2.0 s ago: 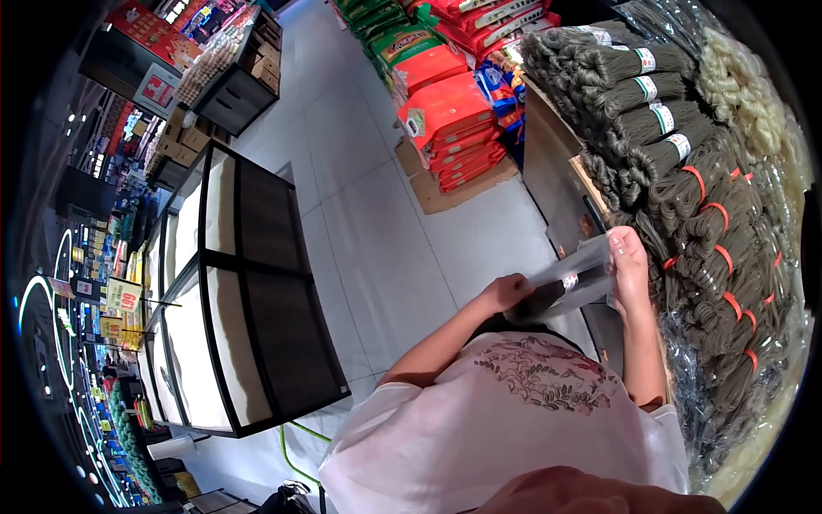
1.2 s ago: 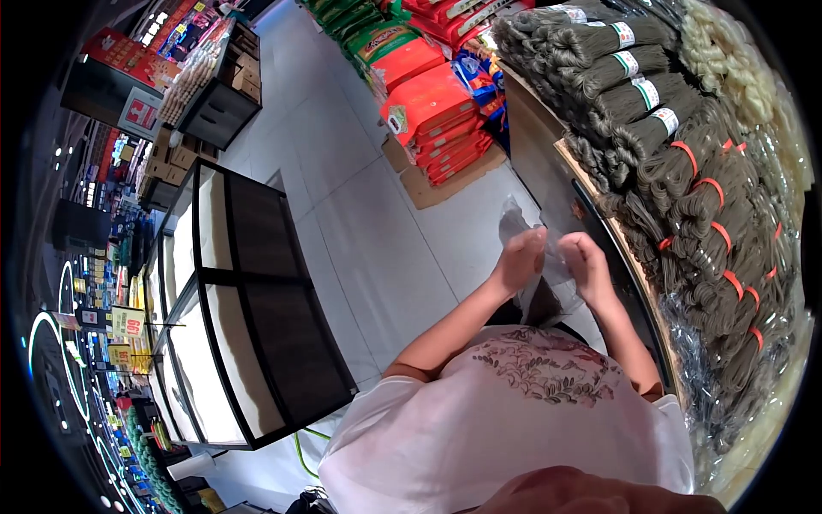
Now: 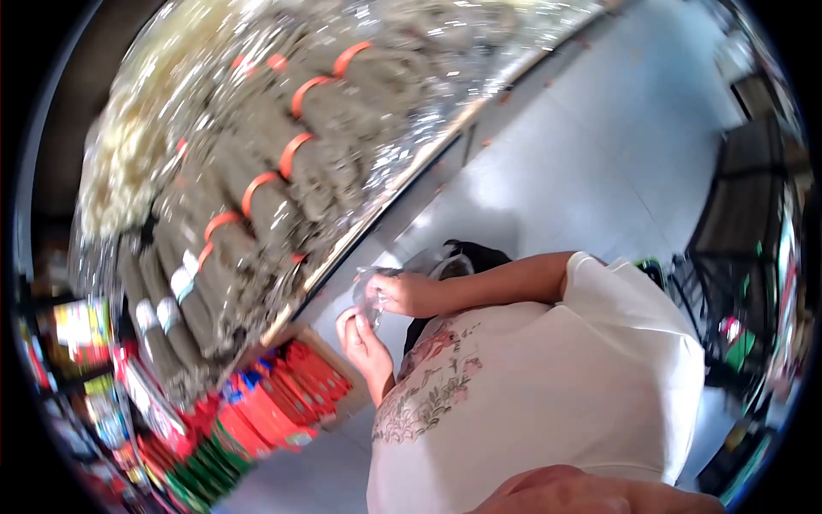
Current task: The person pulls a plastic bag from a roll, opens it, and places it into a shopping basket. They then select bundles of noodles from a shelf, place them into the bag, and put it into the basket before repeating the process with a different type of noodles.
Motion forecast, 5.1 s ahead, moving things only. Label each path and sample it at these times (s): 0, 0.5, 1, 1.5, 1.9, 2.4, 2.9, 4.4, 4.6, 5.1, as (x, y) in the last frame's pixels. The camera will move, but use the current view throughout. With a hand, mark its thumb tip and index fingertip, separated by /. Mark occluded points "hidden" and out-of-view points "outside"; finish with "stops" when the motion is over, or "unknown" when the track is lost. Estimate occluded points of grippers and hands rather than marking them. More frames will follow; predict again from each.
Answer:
clear plastic bag with white-labelled dark noodles: (369, 296) (482, 339) (575, 375) (639, 386) (661, 373) (676, 378) (654, 350) (622, 302) stops
clear plastic bag: hidden (623, 339) (623, 339) (623, 339) (623, 339) (623, 339) (623, 339) (623, 339) (622, 336) (647, 337)
left hand: (360, 320)/(366, 316) (479, 363)/(478, 363) (537, 367)/(528, 373) (619, 376)/(619, 380) (645, 356)/(637, 366) (648, 327)/(641, 328) (644, 336)/(635, 334) (602, 333)/(593, 330) (603, 334)/(595, 330) (651, 351)/(660, 332)
right hand: (380, 309)/(371, 293) (460, 346)/(460, 339) (577, 376)/(574, 366) (630, 401)/(630, 391) (660, 390)/(662, 384) (682, 375)/(682, 372) (659, 338)/(657, 338) (623, 352)/(624, 347) (625, 350)/(623, 350) (649, 343)/(645, 342)

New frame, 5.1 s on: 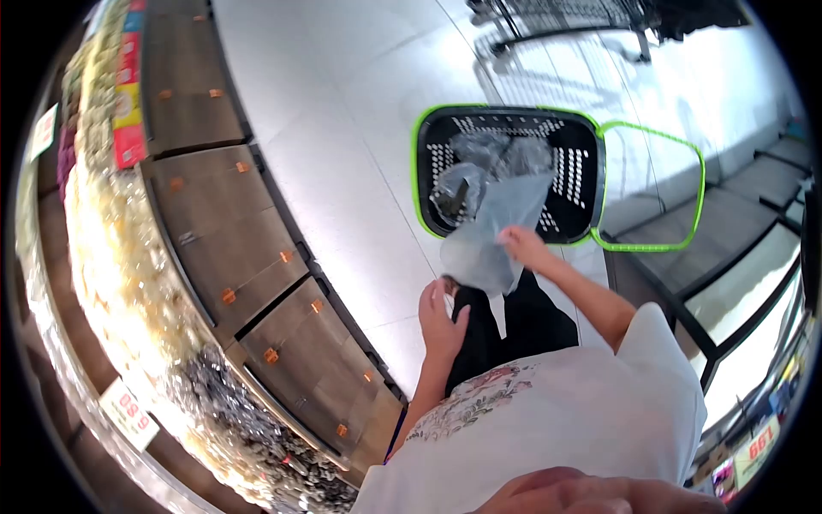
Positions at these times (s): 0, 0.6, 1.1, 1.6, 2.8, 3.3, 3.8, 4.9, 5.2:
clear plastic bag: (491, 240) (415, 414) (390, 482) (355, 475) (323, 478) (320, 473) (315, 466) (311, 459) (308, 459)
brown noodle bundle with red band: hidden hidden (272, 476) (272, 476) (268, 473) (262, 483) (229, 494) (335, 442) (355, 411)
left hand: (465, 308)/(440, 283) (395, 417)/(389, 411) (408, 484)/(405, 480) (363, 483)/(366, 478) (335, 483)/(336, 481) (327, 475)/(329, 473) (324, 470)/(326, 467) (311, 454)/(307, 446) (313, 458)/(310, 449)
right hand: (504, 240)/(503, 240) (410, 431)/(411, 421) (359, 475)/(357, 471) (317, 474)/(306, 471) (266, 473)/(274, 480) (262, 486)/(264, 487) (238, 495)/(230, 494) (324, 455)/(335, 448) (334, 419)/(331, 410)

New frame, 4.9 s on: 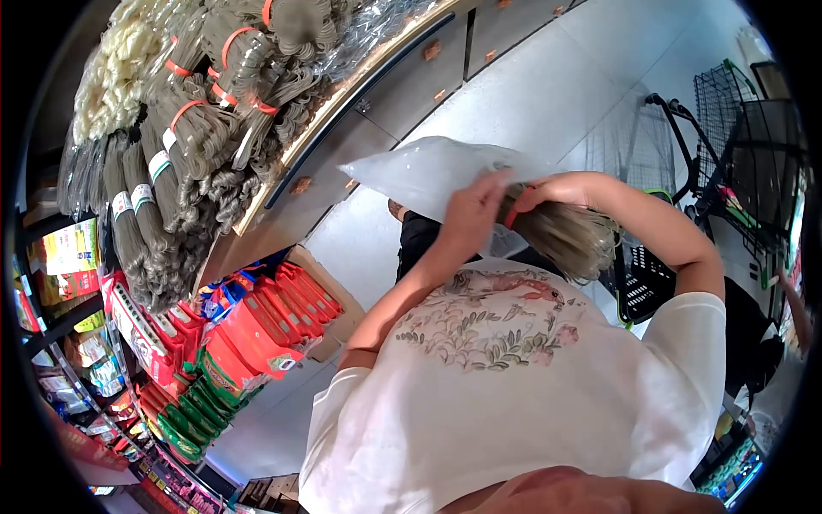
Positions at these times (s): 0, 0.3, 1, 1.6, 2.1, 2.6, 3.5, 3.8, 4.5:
clear plastic bag: (430, 176) (461, 173) (507, 192) (508, 193) (539, 237) (556, 213) (575, 192) (638, 218) (674, 307)
brown noodle bundle with red band: (555, 225) (528, 220) (488, 187) (493, 192) hidden hidden hidden hidden hidden
left hand: (495, 183)/(502, 169) (535, 199)/(546, 188) (458, 164)/(473, 164) (467, 163)/(472, 167) (541, 197)/(543, 205) (548, 223)/(545, 215) (565, 215)/(570, 211) (623, 251)/(623, 250) (673, 296)/(670, 293)
right hand: (524, 214)/(516, 224) (507, 193)/(493, 178) (478, 172)/(473, 173) (547, 202)/(545, 201) (528, 259)/(535, 198) (556, 196)/(548, 200) (547, 257)/(552, 246) (641, 274)/(631, 259) (674, 284)/(669, 276)

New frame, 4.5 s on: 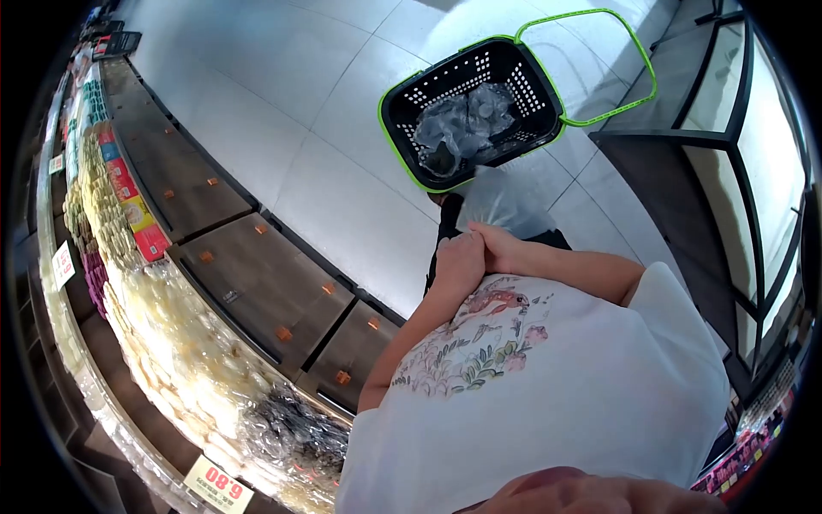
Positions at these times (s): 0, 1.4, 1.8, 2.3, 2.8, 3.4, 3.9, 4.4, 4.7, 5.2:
clear plastic bag: (501, 206) (475, 133) (444, 129) stops
large clear plastic bag: hidden (439, 105) (439, 105) (438, 120) (452, 101) (419, 97) (403, 203) (340, 332) (319, 345) (229, 306)
left hand: (477, 248)/(475, 243) (469, 240)/(458, 224) (465, 227)/(454, 212) (460, 217)/(451, 206) (458, 215)/(449, 204) (415, 147)/(388, 145) (375, 219)/(380, 213) (338, 327)/(336, 318) (316, 357)/(317, 344) (222, 298)/(224, 288)
right hand: (465, 224)/(455, 237) (473, 153)/(474, 158) (452, 103)/(453, 103) (434, 107)/(436, 111) (454, 111)/(451, 116) (447, 126)/(449, 130) (457, 195)/(457, 190) (339, 343)/(326, 343) (335, 290)/(318, 287) (236, 275)/(231, 275)

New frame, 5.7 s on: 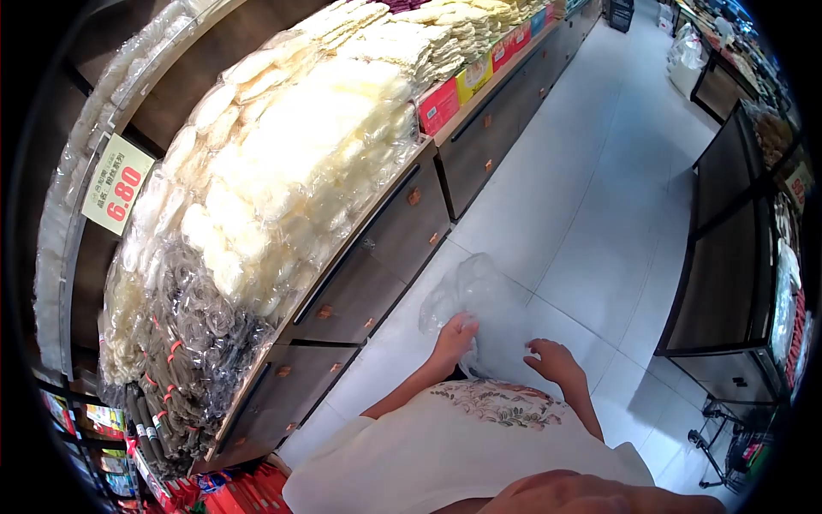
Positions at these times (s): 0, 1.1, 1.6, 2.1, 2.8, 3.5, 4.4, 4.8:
large clear plastic bag: (478, 308) (431, 163) (424, 174) (410, 190) (393, 246) (388, 279) (451, 202) (483, 231)
white vermicelli bundle: hidden (351, 37) (351, 37) (331, 54) (407, 121) (396, 203) (466, 208) (497, 211)
left hand: (475, 322)/(478, 315) (409, 184)/(415, 184) (413, 203)/(415, 203) (389, 228)/(394, 225) (376, 291)/(377, 288) (384, 243)/(376, 247) (443, 203)/(428, 206) (488, 269)/(476, 275)
right hand: (530, 359)/(532, 347) (371, 60)/(371, 46) (357, 73)/(366, 72) (348, 65)/(343, 66) (374, 185)/(379, 193) (374, 238)/(384, 248) (435, 246)/(437, 250) (471, 189)/(469, 203)

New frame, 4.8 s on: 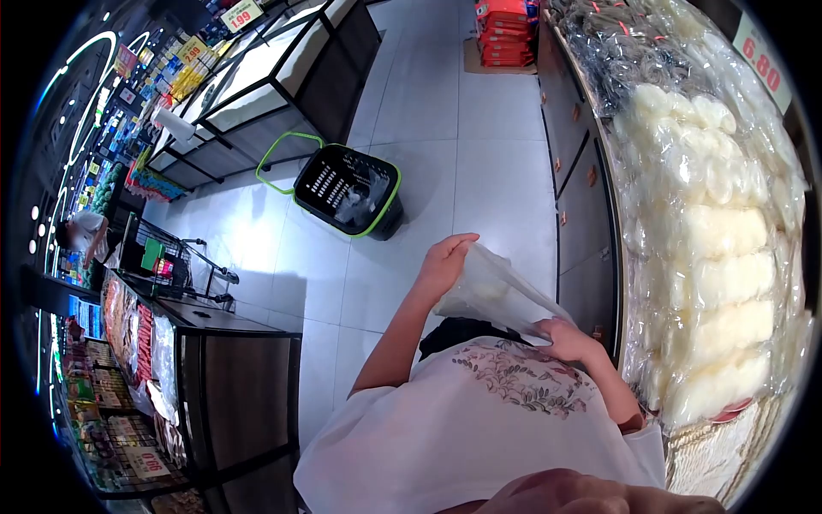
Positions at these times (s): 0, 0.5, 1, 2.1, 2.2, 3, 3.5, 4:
large clear plastic bag: (498, 293) (518, 234) (538, 211) (573, 339) (575, 331) (532, 249) (403, 202) (429, 122)
white vermicelli bundle: (485, 293) (494, 227) (538, 179) (577, 353) (581, 346) (468, 258) (381, 195) (396, 111)
left hand: (466, 244)/(476, 237) (494, 219)/(497, 220) (507, 211)/(521, 188) (576, 274)/(581, 281) (584, 260)/(586, 266) (529, 253)/(523, 256) (437, 162)/(433, 190) (430, 123)/(427, 141)
right hand: (538, 343)/(534, 329) (519, 237)/(519, 216) (548, 235)/(553, 227) (544, 387)/(540, 393) (537, 370)/(534, 376) (502, 245)/(514, 265) (408, 178)/(407, 184) (437, 95)/(435, 104)

